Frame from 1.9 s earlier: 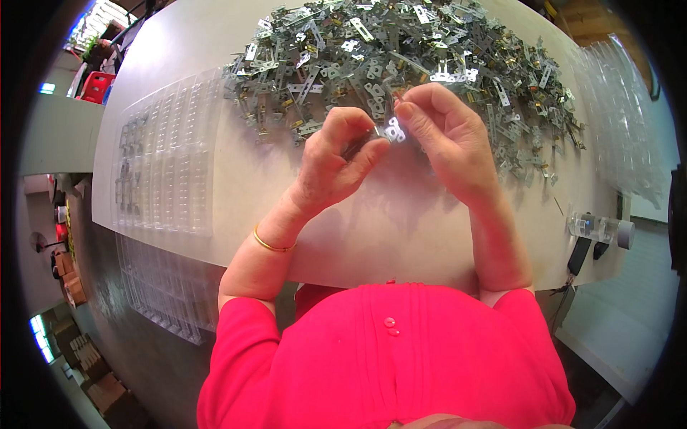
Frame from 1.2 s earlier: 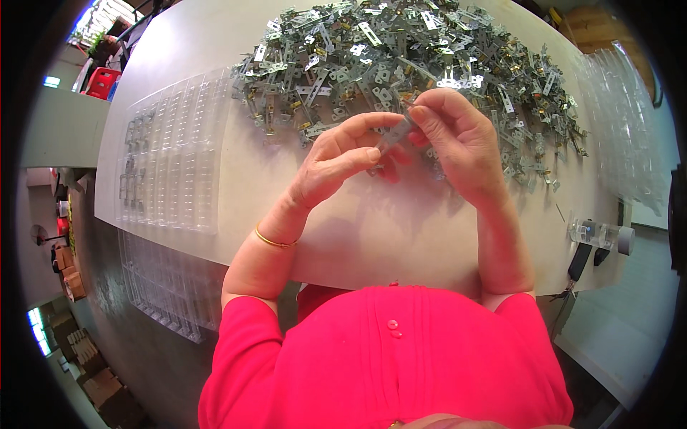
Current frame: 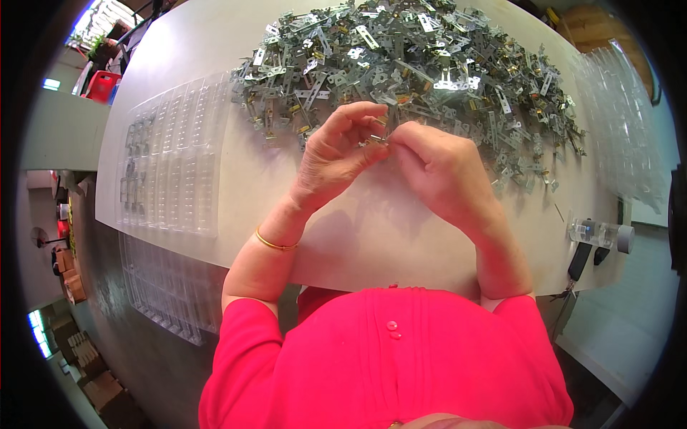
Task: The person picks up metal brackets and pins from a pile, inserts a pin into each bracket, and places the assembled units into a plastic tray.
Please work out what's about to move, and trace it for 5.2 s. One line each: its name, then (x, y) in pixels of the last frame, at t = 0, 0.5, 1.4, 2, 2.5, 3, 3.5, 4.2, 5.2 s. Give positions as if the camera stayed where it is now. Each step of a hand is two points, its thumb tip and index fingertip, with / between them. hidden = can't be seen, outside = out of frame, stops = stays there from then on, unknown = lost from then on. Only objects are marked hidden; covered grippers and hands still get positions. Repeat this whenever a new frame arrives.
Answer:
metal bracket: (382, 131) (415, 143) (344, 91) (143, 195) hidden hidden hidden hidden hidden
thin metal pin: (379, 138) hidden hidden (321, 221) (320, 221) (318, 224) (308, 230) hidden hidden
left hand: (385, 152)/(381, 104) (397, 172)/(410, 135) (340, 106)/(332, 99) (135, 184)/(134, 186) (148, 193)/(146, 195) (148, 194)/(146, 195) (204, 140)/(203, 139) (419, 152)/(423, 149) (462, 183)/(471, 176)
right hand: (402, 143)/(407, 142) (431, 123)/(424, 115) (407, 140)/(399, 127) (332, 219)/(328, 215) (331, 218)/(326, 214) (331, 219)/(328, 216) (324, 229)/(322, 223) (312, 233)/(302, 234) (308, 224)/(297, 223)

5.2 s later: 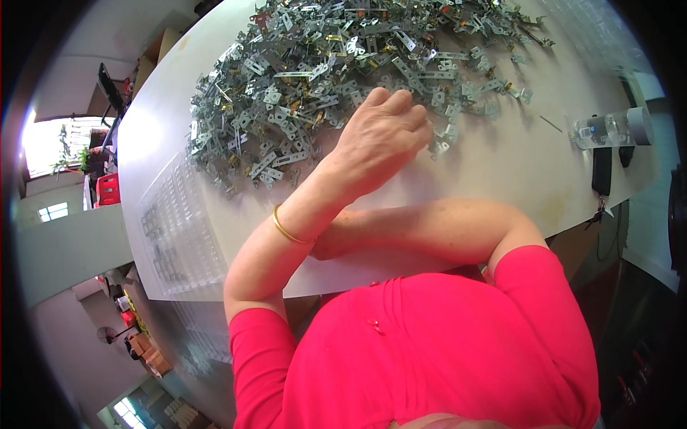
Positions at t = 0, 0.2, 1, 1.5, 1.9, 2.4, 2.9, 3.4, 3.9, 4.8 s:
thin metal pin: hidden hidden hidden (257, 137) (258, 138) (262, 143) (262, 109) (263, 131) (264, 133) (259, 135)
metal bracket: hidden hidden (262, 129) (265, 132) (269, 133) (267, 143) (269, 135) (264, 132) (271, 140) (278, 145)
left hand: (408, 145)/(415, 133) (402, 117)/(429, 105) (259, 132)/(273, 124) (262, 138)/(274, 129) (265, 140)/(270, 127) (271, 145)/(263, 129) (268, 140)/(280, 128) (261, 141)/(274, 129) (265, 145)/(268, 130) (282, 145)/(296, 139)
right hand: (289, 244)/(280, 246) (296, 246)/(288, 250) (266, 151)/(263, 149) (269, 140)/(270, 136) (271, 140)/(271, 135) (275, 146)/(272, 137) (272, 118)/(272, 111) (274, 133)/(280, 131) (278, 133)/(280, 128) (273, 135)/(272, 133)

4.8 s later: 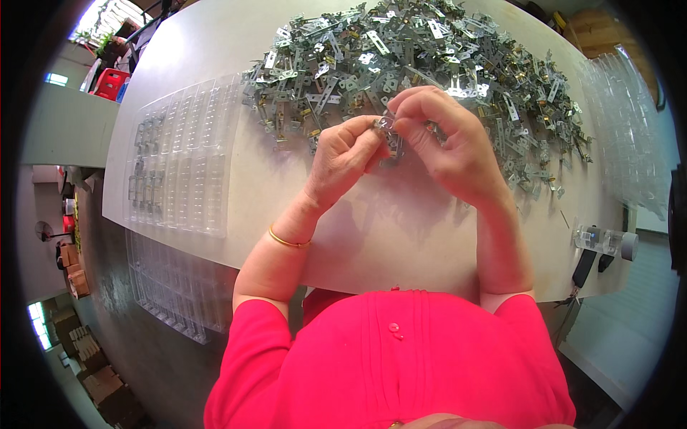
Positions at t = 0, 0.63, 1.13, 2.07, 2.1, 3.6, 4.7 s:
thin metal pin: (389, 109) (422, 82) (409, 91) (381, 111) (381, 112) (390, 117) (381, 113)
metal bracket: (385, 128) (373, 118) (347, 101) (377, 122) (377, 122) (373, 122) (371, 129)
left hand: (377, 129)/(391, 132) (365, 130)/(372, 81) (342, 106)/(362, 87) (376, 126)/(377, 113) (380, 128)/(381, 116) (371, 122)/(367, 108) (386, 140)/(371, 113)
right hand: (404, 119)/(404, 117) (430, 85)/(424, 89) (411, 101)/(415, 103) (396, 123)/(400, 122) (395, 123)/(399, 122) (405, 119)/(408, 121) (390, 122)/(391, 125)

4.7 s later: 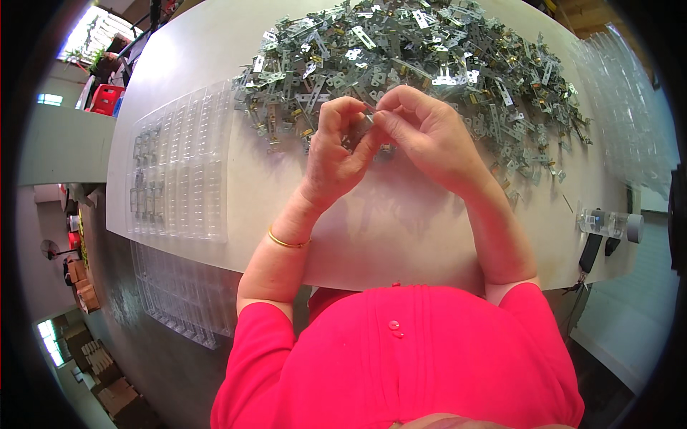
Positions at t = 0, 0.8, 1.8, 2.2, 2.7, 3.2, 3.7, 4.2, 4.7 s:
thin metal pin: (370, 107) (393, 88) hidden hidden hidden hidden hidden (314, 235) (314, 230)
metal bracket: (362, 124) (364, 107) (368, 114) (385, 116) (405, 129) (405, 114) (260, 88) (173, 91) (159, 127)
left hand: (378, 134)/(361, 108) (366, 124)/(372, 84) (374, 133)/(365, 87) (387, 135)/(383, 91) (392, 151)/(409, 115) (404, 142)/(395, 121) (371, 104)/(358, 96) (178, 106)/(177, 107) (163, 135)/(159, 141)
right hand: (380, 116)/(381, 118) (403, 97)/(405, 95) (388, 120)/(389, 118) (396, 122)/(398, 119) (419, 96)/(410, 91) (417, 91)/(410, 89) (432, 98)/(425, 85) (324, 228)/(319, 226) (326, 225)/(320, 222)

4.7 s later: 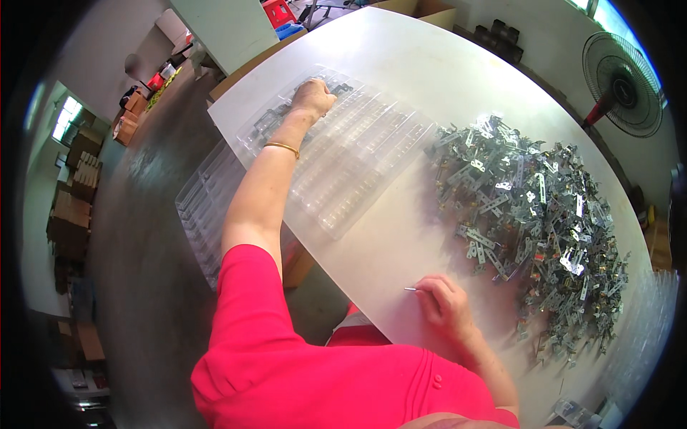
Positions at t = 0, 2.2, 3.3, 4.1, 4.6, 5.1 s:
thin metal pin: (410, 289) (409, 289) (397, 294) (396, 299) hidden hidden
metal bracket: hidden hidden hidden (533, 335) (544, 360) (557, 359)
left hand: (335, 99)/(327, 100) (283, 148)/(279, 145) (462, 213)/(464, 211) (518, 291)/(523, 294) (529, 348)/(533, 349) (544, 348)/(546, 349)
right hand: (420, 292)/(421, 288) (420, 292)/(421, 287) (410, 299)/(412, 295) (406, 296)/(401, 291) (425, 313)/(420, 305) (415, 303)/(410, 295)

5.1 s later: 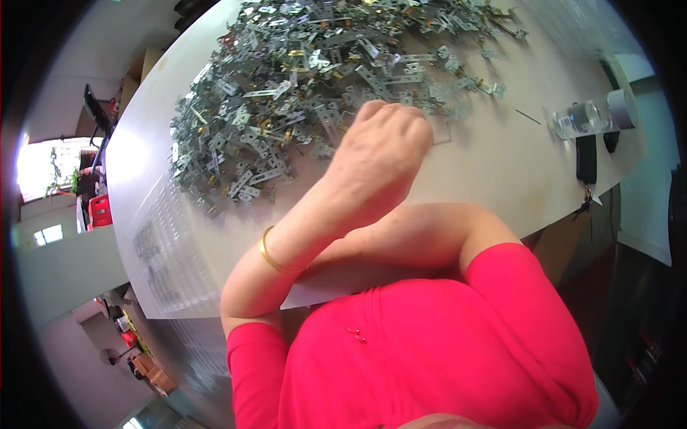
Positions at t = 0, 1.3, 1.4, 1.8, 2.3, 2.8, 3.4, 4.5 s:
metal bracket: (441, 133) (224, 190) (220, 190) (222, 186) (228, 191) (207, 195) (213, 191) (232, 221)
left hand: (416, 145)/(415, 144) (216, 169)/(234, 172) (214, 171)/(232, 175) (215, 172)/(233, 174) (237, 176)/(250, 180) (200, 182)/(216, 181) (205, 186)/(223, 185) (234, 193)/(250, 203)
right hand: (286, 267)/(279, 266) (238, 174)/(239, 172) (239, 173)/(238, 170) (241, 173)/(241, 167) (241, 173)/(237, 170) (236, 166)/(236, 163) (238, 174)/(240, 171) (228, 175)/(230, 172)

